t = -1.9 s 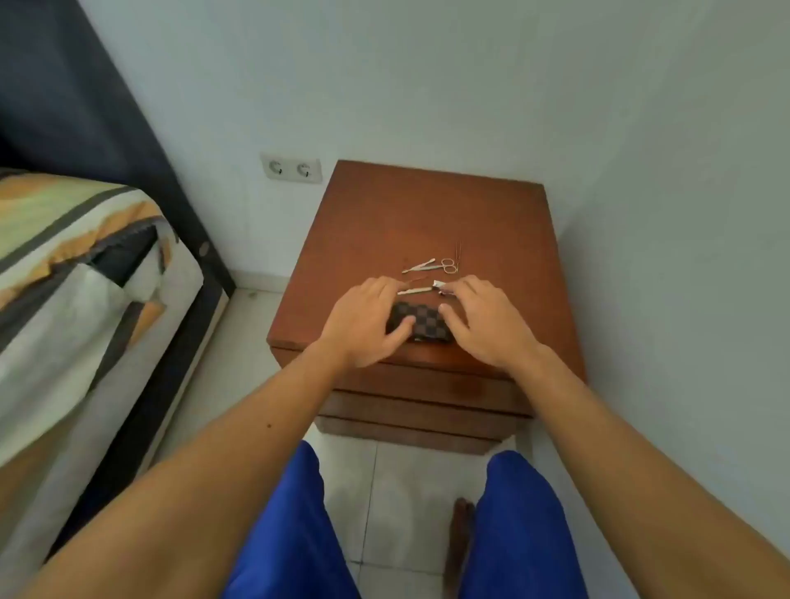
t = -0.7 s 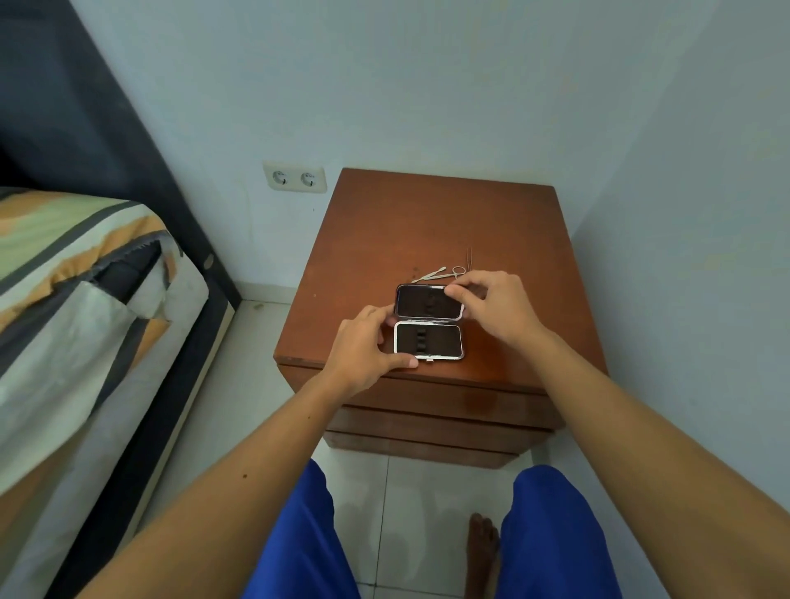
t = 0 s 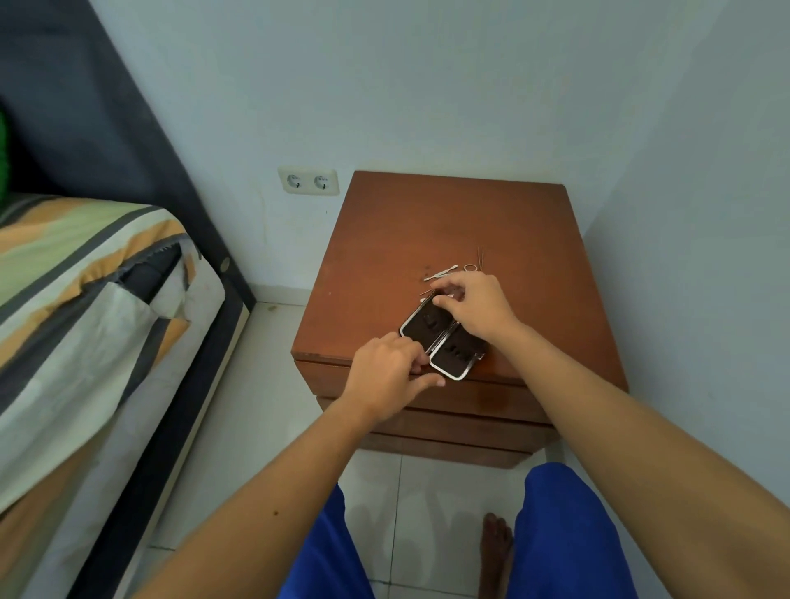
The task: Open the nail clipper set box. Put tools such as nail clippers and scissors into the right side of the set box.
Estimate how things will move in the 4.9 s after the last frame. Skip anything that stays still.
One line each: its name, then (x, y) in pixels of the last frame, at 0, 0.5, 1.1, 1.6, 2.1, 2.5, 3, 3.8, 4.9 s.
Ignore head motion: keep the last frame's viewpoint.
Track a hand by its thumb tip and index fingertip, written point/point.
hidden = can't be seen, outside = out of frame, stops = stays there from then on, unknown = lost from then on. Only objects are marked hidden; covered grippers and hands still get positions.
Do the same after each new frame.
slim silver nail clipper: (475, 299) (475, 299) (475, 299) (475, 299) (475, 299) (475, 299) (477, 295) (458, 325) (457, 345)
left hand: (444, 381)/(421, 367) (435, 368)/(414, 353) (434, 369)/(414, 357) (426, 364)/(408, 329) (427, 365)/(413, 302) stops
right hand: (437, 300)/(432, 288) (421, 316)/(419, 304) (430, 322)/(428, 306) (458, 375)/(467, 314) (474, 370)/(476, 309) (490, 299)/(486, 289) (480, 303)/(487, 303) (450, 328)/(457, 313) (467, 304)/(463, 288)

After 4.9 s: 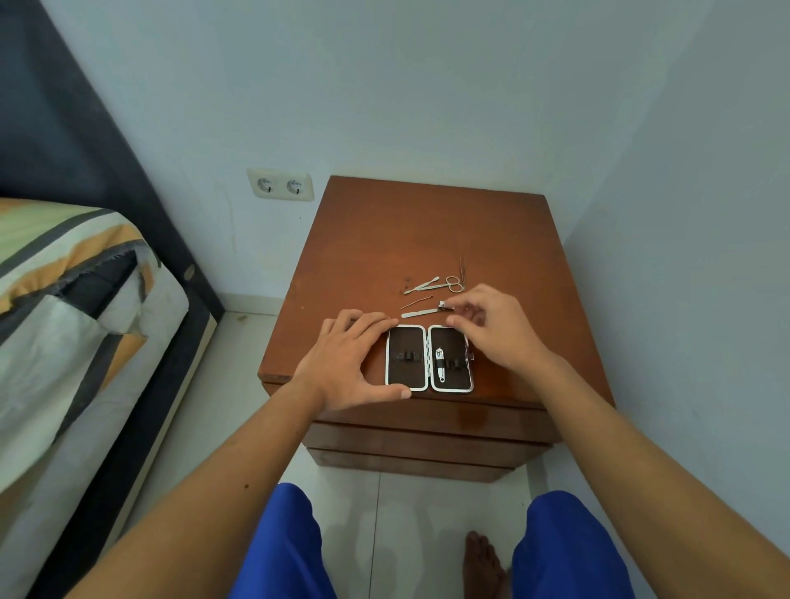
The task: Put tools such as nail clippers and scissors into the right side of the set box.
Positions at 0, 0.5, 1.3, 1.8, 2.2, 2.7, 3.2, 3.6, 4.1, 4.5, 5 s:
wide silver nail clipper: (446, 305) (447, 304) (461, 344) (456, 357) (458, 366) stops
small silver scissors: (443, 285) (443, 285) (443, 285) (443, 285) (443, 285) (443, 285) (444, 287) (443, 293) (454, 295) (458, 301) (452, 335)
right hand: (450, 319)/(446, 303) (447, 303)/(446, 299) (461, 335)/(453, 329) (457, 349)/(450, 342) (454, 380)/(451, 352) (457, 306)/(456, 299) (445, 287)/(452, 276) (449, 295)/(453, 293) (466, 299)/(471, 286) (471, 293)/(467, 287) (459, 319)/(455, 316)

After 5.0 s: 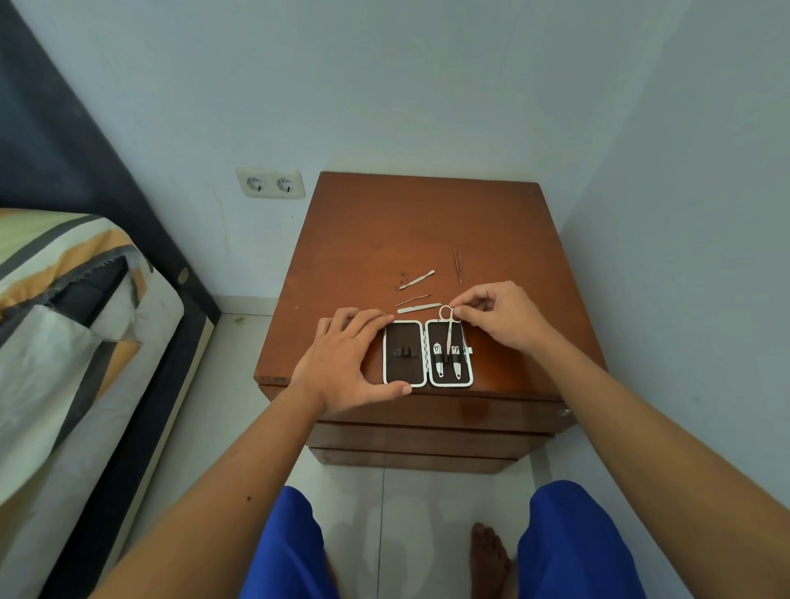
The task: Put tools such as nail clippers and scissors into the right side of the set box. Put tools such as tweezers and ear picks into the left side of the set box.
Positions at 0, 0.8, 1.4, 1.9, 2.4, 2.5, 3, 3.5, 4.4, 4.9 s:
small silver scissors: (449, 329) (448, 343) (447, 352) stops
silver tweezers: (458, 266) (458, 266) (458, 266) (455, 263) (453, 265) (452, 268) (454, 276) (416, 317) (408, 336) (405, 344)
right hand: (455, 312)/(452, 310) (442, 359)/(440, 320) (446, 377)/(440, 331) (456, 279)/(455, 279) (472, 277)/(469, 282) (476, 276)/(472, 280) (474, 260)/(471, 259) (420, 308)/(425, 294) (407, 326)/(404, 305) (397, 351)/(401, 314)

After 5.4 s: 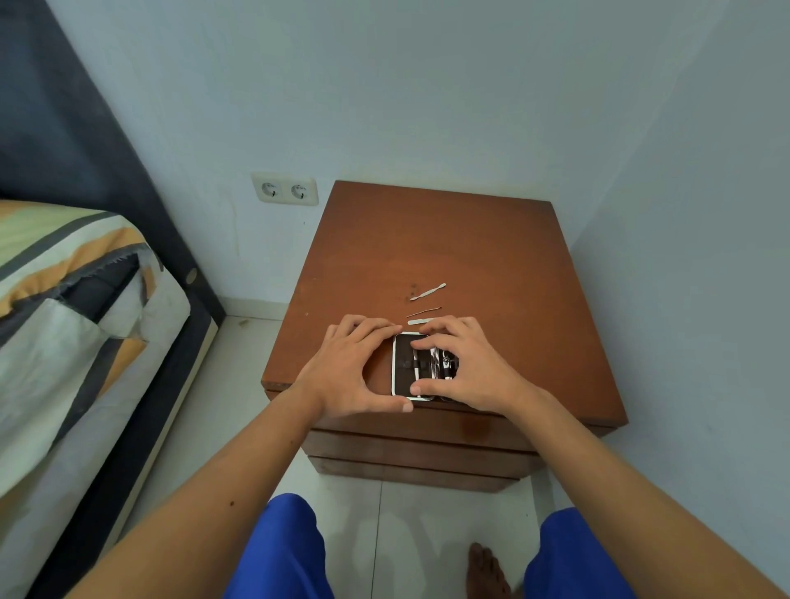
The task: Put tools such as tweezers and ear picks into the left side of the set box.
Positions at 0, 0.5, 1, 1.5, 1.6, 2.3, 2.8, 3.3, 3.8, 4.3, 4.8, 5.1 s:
flat silver nail file: (422, 321) (421, 320) (429, 308) (432, 307) (432, 307) (422, 344) (426, 362) stops
silver cuticle pusher: (427, 291) (427, 291) (427, 291) (427, 291) (427, 291) (427, 291) (427, 291) (427, 291) (432, 287) (425, 287) (410, 328) (407, 332)
right hand: (412, 388)/(412, 345) (430, 314)/(430, 313) (444, 316)/(445, 316) (431, 329)/(429, 295) (429, 326)/(426, 291) (419, 348)/(422, 325) (423, 376)/(421, 343) (439, 312)/(437, 305) (414, 291)/(444, 285) (423, 287)/(430, 270) (407, 327)/(414, 306) (405, 329)/(412, 311)

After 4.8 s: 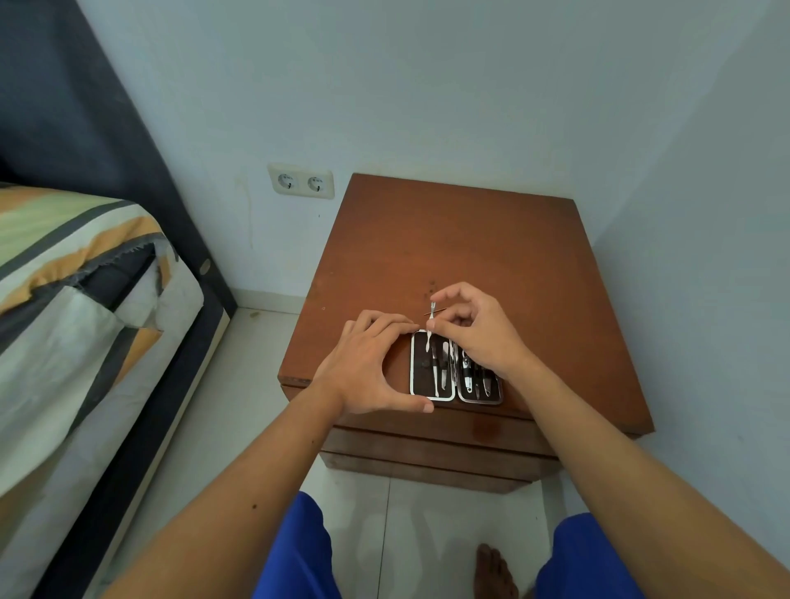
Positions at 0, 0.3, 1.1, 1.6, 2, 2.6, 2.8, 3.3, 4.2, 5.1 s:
silver cuticle pusher: (430, 326) (427, 331) (418, 357) (418, 370) stops
thin metal ear pick: (438, 311) (438, 311) (438, 311) (439, 311) (436, 314) (441, 312) (432, 330) (428, 337) (428, 358) (430, 372)
right hand: (427, 325)/(434, 304) (425, 327)/(432, 309) (415, 372)/(416, 339) (447, 315)/(444, 310) (440, 307)/(441, 310) (439, 311)/(431, 293) (428, 326)/(428, 308) (425, 336)/(425, 317) (428, 351)/(426, 337) (424, 389)/(427, 354)

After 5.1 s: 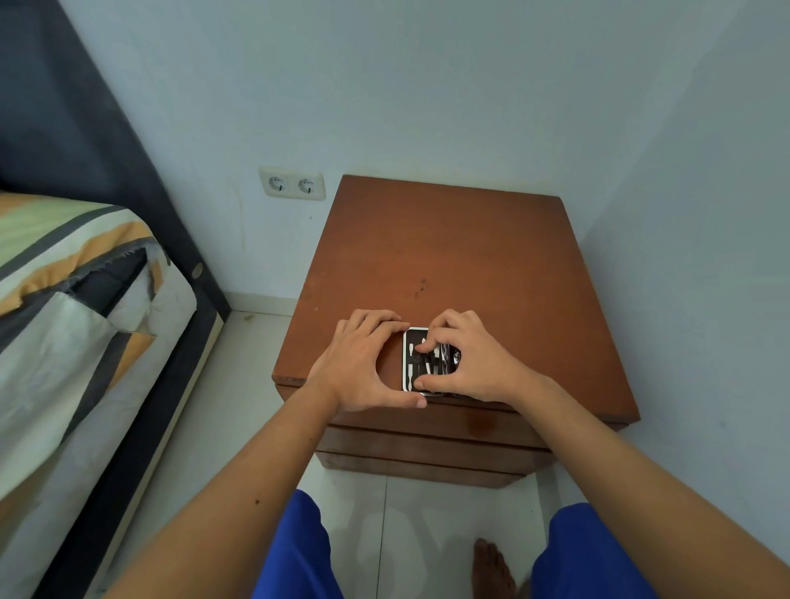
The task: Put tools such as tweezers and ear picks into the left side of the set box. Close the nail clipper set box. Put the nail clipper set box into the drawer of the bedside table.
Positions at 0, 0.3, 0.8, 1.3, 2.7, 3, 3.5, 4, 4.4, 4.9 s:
checkered manicure set case: (444, 363) (445, 364) (446, 362) (454, 338) (443, 351) stops
thin metal ear pick: (418, 366) (421, 366) (442, 367) (442, 367) hidden hidden hidden hidden hidden hidden
wooden bedside table drawer: (441, 425) (441, 425) (441, 425) (441, 425) (441, 425) (441, 425) (441, 425) (444, 429) (445, 475) (444, 548)
left hand: (426, 400)/(407, 325) (426, 399)/(407, 324) (426, 402)/(406, 322) (420, 368)/(408, 336) (419, 358)/(416, 328) (419, 358)/(416, 328) (408, 389)/(388, 335) (354, 398)/(281, 355) (344, 437)/(274, 396) (327, 524)/(251, 470)
right hand: (416, 385)/(418, 351) (418, 376)/(419, 345) (473, 409)/(475, 324) (503, 353)/(481, 313) (451, 369)/(451, 332) (452, 367)/(454, 330) (468, 399)/(493, 330) (544, 421)/(639, 390) (554, 464)/(627, 425) (571, 553)/(652, 503)

